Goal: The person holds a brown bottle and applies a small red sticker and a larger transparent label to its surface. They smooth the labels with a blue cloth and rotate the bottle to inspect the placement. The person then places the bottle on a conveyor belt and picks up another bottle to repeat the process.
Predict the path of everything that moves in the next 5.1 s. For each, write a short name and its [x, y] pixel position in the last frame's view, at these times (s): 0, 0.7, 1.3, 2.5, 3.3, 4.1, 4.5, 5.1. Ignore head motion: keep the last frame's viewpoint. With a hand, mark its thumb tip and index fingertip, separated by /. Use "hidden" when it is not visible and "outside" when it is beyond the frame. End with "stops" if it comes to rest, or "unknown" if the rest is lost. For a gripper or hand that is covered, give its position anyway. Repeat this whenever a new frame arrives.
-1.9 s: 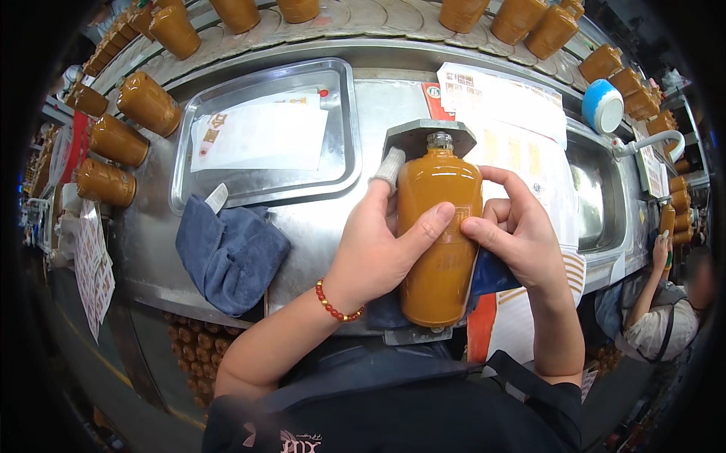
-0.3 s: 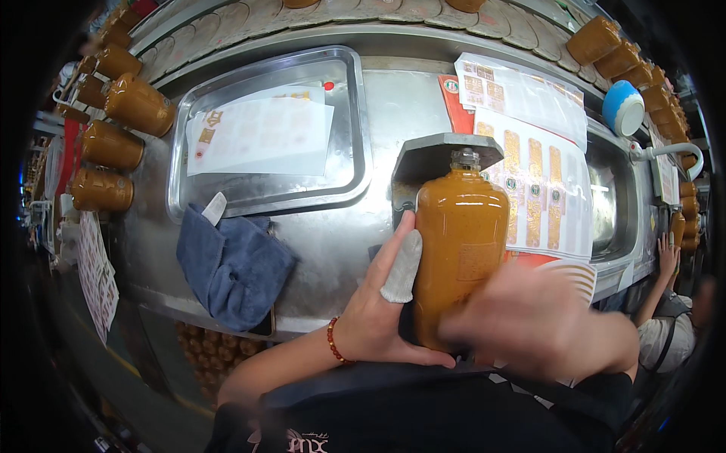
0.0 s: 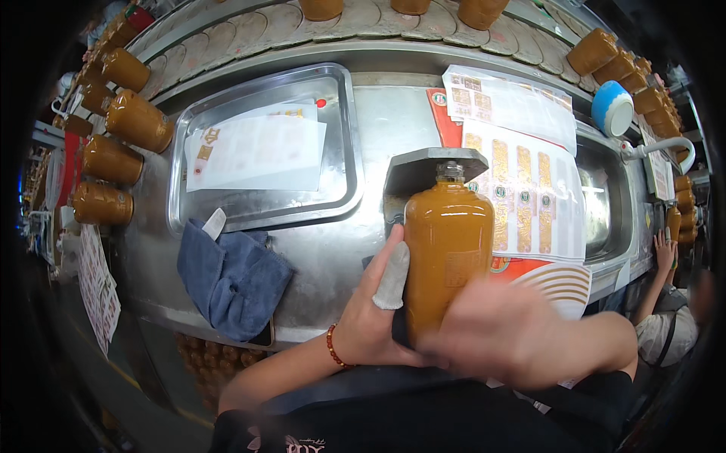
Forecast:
brown ceramic bottle: [448, 256] [442, 268] [442, 264] hidden [442, 278] [442, 278] [444, 264] [444, 265]
blue plastic scraper: hidden [558, 155] [510, 123] [248, 124] [507, 366] [552, 388] [497, 302] [498, 296]
transparent label with gold characters and red seal: [205, 149] [205, 149] [205, 149] [212, 151] [345, 342] [519, 370] [463, 283] [457, 279]
left hand: [441, 356]/[406, 238] [446, 342]/[433, 275] [444, 330]/[416, 269] [470, 333]/[461, 292] [389, 303]/[370, 197] [423, 301]/[372, 212] [461, 292]/[404, 201] [458, 290]/[405, 195]
right hand: [452, 358]/[435, 348] [535, 184]/[536, 165] [486, 87]/[496, 110] [225, 136]/[229, 123] [453, 293]/[452, 269] [531, 346]/[532, 345] [468, 250]/[465, 239] [467, 239]/[465, 230]

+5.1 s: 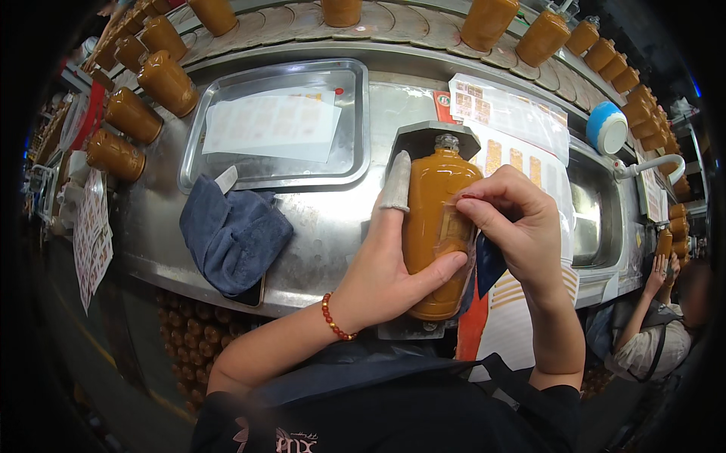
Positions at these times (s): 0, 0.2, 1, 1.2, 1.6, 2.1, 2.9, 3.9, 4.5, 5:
blue plastic scraper: [489, 262] [487, 260] [486, 259] [486, 258] [486, 258] [497, 248] [500, 245] [508, 246] [512, 237] [491, 176]
transparent label with gold characters and red seal: [453, 231] [452, 229] [450, 224] [450, 222] [451, 223] [456, 219] [464, 212] [466, 212] [466, 208] [455, 214]
left hand: [451, 259]/[411, 167] [451, 258]/[410, 167] [449, 261]/[411, 171] [451, 261]/[413, 173] [449, 261]/[411, 170] [450, 242]/[408, 158] [438, 197]/[426, 136] [443, 198]/[430, 136] [439, 206]/[428, 135] [450, 217]/[429, 140]
right hand: [462, 205]/[461, 199] [461, 201]/[460, 195] [458, 200]/[459, 192] [458, 199]/[460, 191] [457, 201]/[459, 192] [466, 186]/[469, 161] [461, 190]/[457, 167] [460, 200]/[457, 176] [480, 174]/[463, 169] [483, 184]/[481, 155]

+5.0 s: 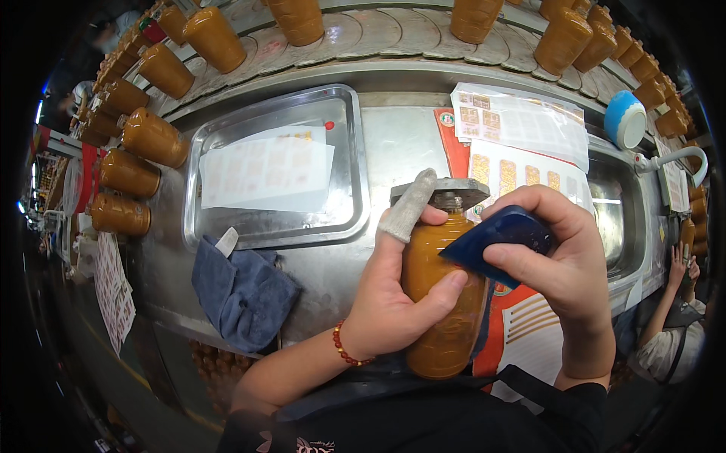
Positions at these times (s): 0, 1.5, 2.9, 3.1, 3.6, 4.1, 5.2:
blue plastic scraper: [499, 242] [545, 219] [514, 321] [527, 300] [506, 329] [483, 351] [495, 341]
transparent label with gold characters and red seal: [454, 301] [463, 297] [460, 284] [461, 282] [461, 276] [459, 273] [465, 273]
left hand: [456, 281]/[429, 190] [453, 348]/[392, 224] [450, 361]/[403, 243] [448, 361]/[401, 248] [448, 313]/[410, 234] [453, 316]/[426, 271] [436, 305]/[414, 234]
right hand: [490, 255]/[488, 214] [524, 246]/[523, 220] [502, 316]/[514, 298] [516, 303]/[524, 286] [524, 283]/[498, 300] [464, 309]/[487, 281] [474, 300]/[488, 258]

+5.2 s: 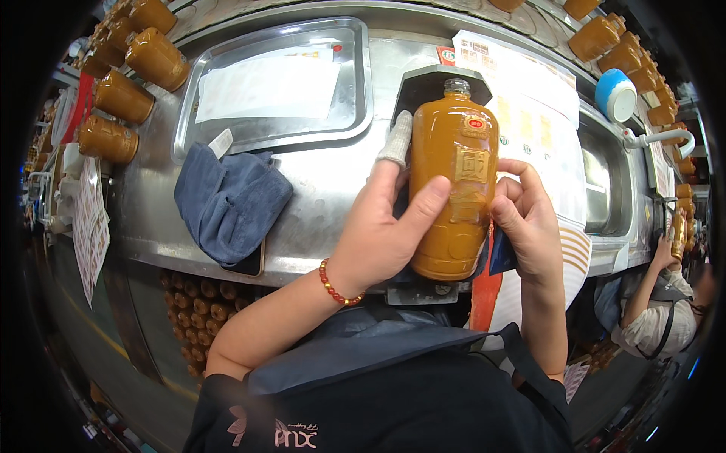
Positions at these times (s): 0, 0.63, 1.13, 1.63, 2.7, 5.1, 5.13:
blue plastic scraper: [501, 251] [503, 252] [503, 167] [517, 143] [455, 249] [505, 222] [493, 224]
left hand: [447, 187]/[420, 130] [460, 205]/[417, 132] [473, 231]/[426, 142] [475, 231]/[420, 127] [459, 285]/[434, 146] [444, 290]/[419, 140] [443, 290]/[417, 140]
right hand: [481, 199]/[490, 167] [487, 193]/[487, 155] [492, 178]/[488, 146] [504, 154]/[503, 124] [489, 229]/[463, 197] [504, 203]/[509, 190] [494, 213]/[500, 200]

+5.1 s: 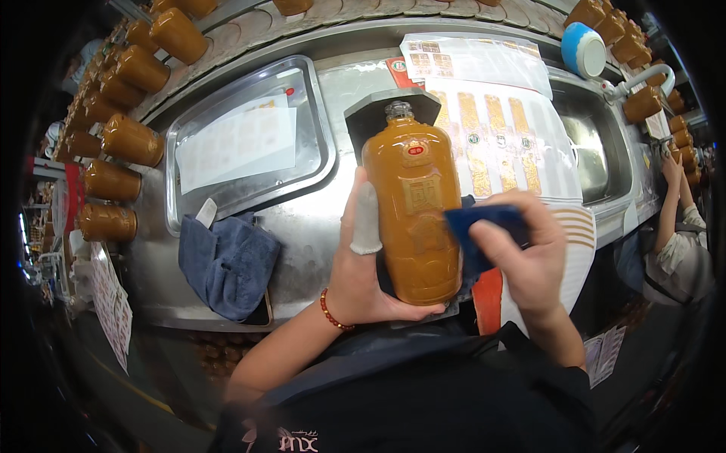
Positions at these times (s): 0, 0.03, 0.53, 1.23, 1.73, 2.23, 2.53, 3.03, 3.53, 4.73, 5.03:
brown ceramic bottle: [414, 210] [414, 209] [417, 209] [426, 209] [432, 262] [432, 262] [432, 262] [432, 262] [432, 262] [422, 211] [426, 209]
blue plastic scraper: [484, 232] [472, 237] [431, 214] [478, 159] [544, 256] [588, 257] [586, 250] [566, 243] [457, 252] [446, 228] [454, 202]
transparent label with gold characters and red seal: [422, 196] [422, 196] [424, 191] [433, 197] [429, 195] [429, 195] [429, 195] [429, 195] [429, 195] [434, 195] [439, 193]
blue-gray cloth with white tag: [229, 264] [229, 264] [229, 264] [229, 264] [228, 252] [410, 143] [423, 146] [426, 153] [161, 264] [177, 269] [177, 269]
left hand: [440, 308]/[372, 179] [439, 308]/[371, 179] [438, 306]/[371, 179] [449, 309]/[383, 179] [252, 269]/[230, 247] [462, 227]/[448, 213] [462, 237]/[441, 221] [462, 240]/[444, 232] [160, 274]/[155, 263] [448, 306]/[383, 184] [447, 304]/[389, 185]
right hand: [479, 213]/[483, 197] [470, 226]/[475, 210] [472, 228]/[445, 218] [474, 162]/[439, 142] [518, 269]/[534, 244] [576, 260]/[586, 242] [577, 249]/[585, 237] [556, 241]/[565, 226] [480, 258]/[457, 242] [472, 234]/[445, 215] [483, 219]/[452, 190]

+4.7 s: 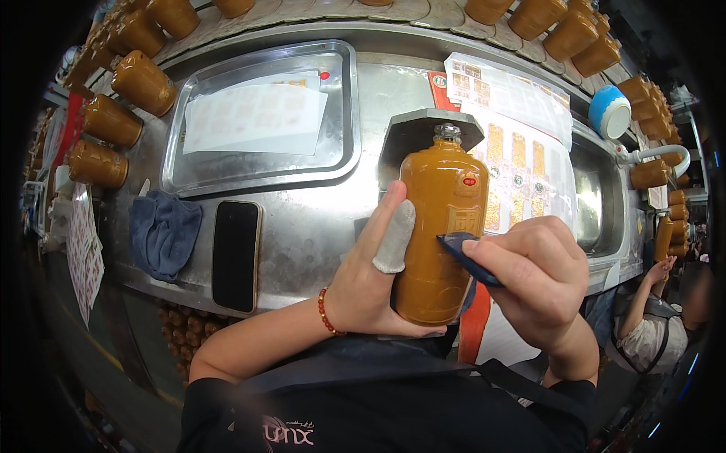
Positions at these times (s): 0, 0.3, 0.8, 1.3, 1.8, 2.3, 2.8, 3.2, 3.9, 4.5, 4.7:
blue plastic scraper: [466, 256] [479, 233] [496, 228] [533, 208] [496, 206] [457, 267] [515, 205] [465, 247] [486, 232] [507, 204] [491, 216]
right hand: [486, 265]/[473, 245] [499, 254]/[484, 223] [500, 238]/[496, 211] [519, 213]/[525, 194] [489, 217]/[486, 194] [475, 265]/[457, 250] [503, 220]/[499, 184] [485, 260]/[473, 248] [490, 238]/[474, 217] [506, 218]/[489, 198] [489, 224]/[478, 203]

